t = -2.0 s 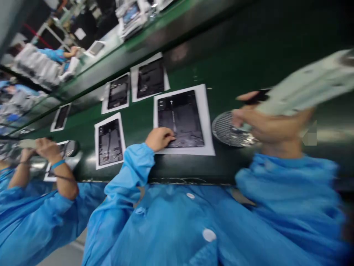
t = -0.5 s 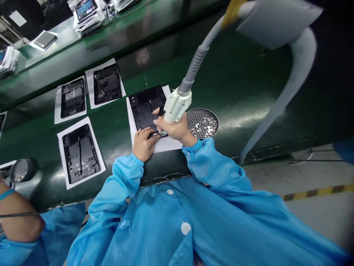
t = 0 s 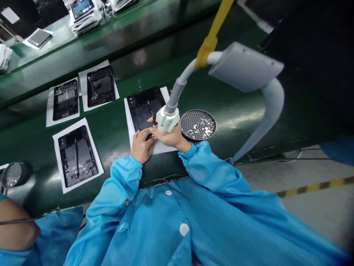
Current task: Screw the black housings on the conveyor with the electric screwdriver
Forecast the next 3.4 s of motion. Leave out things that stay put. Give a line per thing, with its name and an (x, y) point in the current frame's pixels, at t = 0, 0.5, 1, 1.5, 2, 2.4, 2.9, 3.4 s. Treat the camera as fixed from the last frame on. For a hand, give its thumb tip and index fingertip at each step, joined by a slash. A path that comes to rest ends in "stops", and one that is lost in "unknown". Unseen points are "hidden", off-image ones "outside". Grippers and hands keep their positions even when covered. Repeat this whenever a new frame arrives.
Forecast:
pale green electric screwdriver: (168, 119) (225, 92) (219, 97) (214, 100) (176, 102) (163, 113) (160, 119) (194, 100)
black housing on white sheet: (147, 112) (148, 116) (145, 117) (145, 116) (144, 114) (148, 113) (148, 113) (150, 120)
left hand: (154, 141)/(157, 140) (155, 141)/(155, 135) (155, 140)/(154, 135) (155, 141)/(154, 134) (162, 144)/(154, 128) (163, 145)/(155, 128) (163, 145)/(156, 128) (136, 135)/(127, 132)
right hand: (148, 128)/(147, 122) (186, 109)/(190, 101) (184, 111)/(189, 105) (181, 113)/(186, 107) (149, 118)/(152, 112) (143, 128)/(146, 124) (141, 131)/(145, 128) (163, 117)/(166, 109)

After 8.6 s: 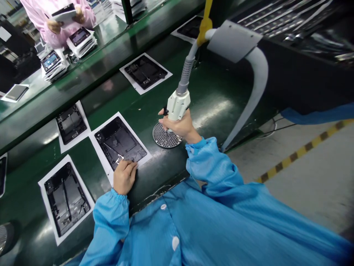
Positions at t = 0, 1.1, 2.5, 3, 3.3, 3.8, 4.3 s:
pale green electric screwdriver: (178, 106) (152, 112) (138, 116) (149, 115) (150, 116) (148, 122) (130, 129)
right hand: (158, 121)/(158, 115) (140, 121)/(138, 116) (133, 131)/(131, 125) (132, 136)/(134, 128) (131, 136)/(136, 129) (127, 145)/(131, 135) (113, 149)/(116, 140)

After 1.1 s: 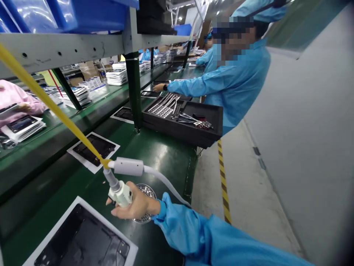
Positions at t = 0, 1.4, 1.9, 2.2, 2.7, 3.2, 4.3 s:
pale green electric screwdriver: (121, 195) (108, 206) (120, 203) (121, 204) (120, 219) (100, 237) (114, 217)
black housing on white sheet: hidden (81, 263) outside (92, 265) (92, 265) (82, 255) (82, 256)
right hand: (111, 215)/(107, 208) (105, 234)/(101, 222) (104, 245)/(106, 226) (104, 244)/(108, 228) outside/(103, 246) outside (93, 265)/(96, 245)

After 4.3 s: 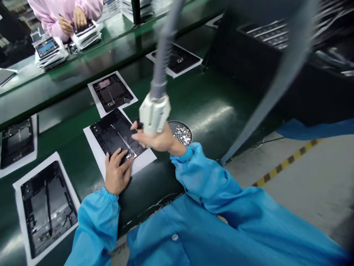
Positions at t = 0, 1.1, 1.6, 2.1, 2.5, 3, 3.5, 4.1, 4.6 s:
pale green electric screwdriver: (154, 115) (202, 76) (199, 80) (197, 84) (200, 90) (181, 101) (181, 102) (147, 120) (139, 131)
round perforated metal screw tray: (178, 134) (175, 128) (172, 128) (169, 131) (177, 143) stops
left hand: (130, 164)/(134, 159) (179, 143)/(175, 113) (179, 137)/(170, 111) (170, 121)/(152, 113) (147, 159)/(144, 155) (140, 168)/(139, 165) (133, 167)/(132, 165) (137, 159)/(136, 152) (139, 160)/(139, 153)
right hand: (129, 135)/(132, 128) (181, 92)/(188, 86) unknown

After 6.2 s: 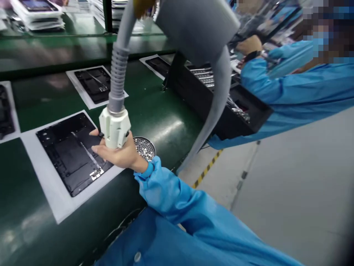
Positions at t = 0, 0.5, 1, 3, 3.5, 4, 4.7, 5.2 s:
pale green electric screwdriver: (115, 127) (125, 127) (122, 131) (126, 140) (123, 138) (125, 133) (128, 124) (146, 119)
black housing on white sheet: (4, 111) (4, 111) (4, 111) outside outside (32, 174) (85, 159) (82, 153)
right hand: (92, 147)/(93, 135) (96, 152)/(96, 143) (95, 150)/(96, 139) (95, 154)/(99, 142) (94, 150)/(96, 142) (96, 149)/(108, 149) (98, 143)/(105, 131) (118, 133)/(121, 125)

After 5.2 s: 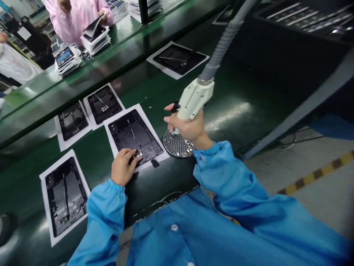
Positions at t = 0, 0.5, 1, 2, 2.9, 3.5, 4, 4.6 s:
pale green electric screwdriver: (194, 100) (183, 102) (182, 103) (164, 128) (150, 147) (147, 150) (139, 149) (141, 145)
black housing on white sheet: (134, 137) (135, 139) (135, 138) (133, 138) (132, 135) (131, 139) (128, 136) (127, 136)
left hand: (139, 156)/(137, 150) (139, 149)/(135, 151) (139, 142)/(138, 144) (145, 158)/(143, 160) (143, 159)/(145, 160) (141, 158)/(143, 157) (139, 153)/(138, 152) (139, 157)/(142, 156)
right hand: (164, 118)/(167, 111) (161, 119)/(163, 114) (160, 120)/(163, 116) (135, 147)/(137, 138) (134, 160)/(134, 153) (133, 158)/(135, 154) (129, 161)/(130, 155) (128, 160)/(128, 150)

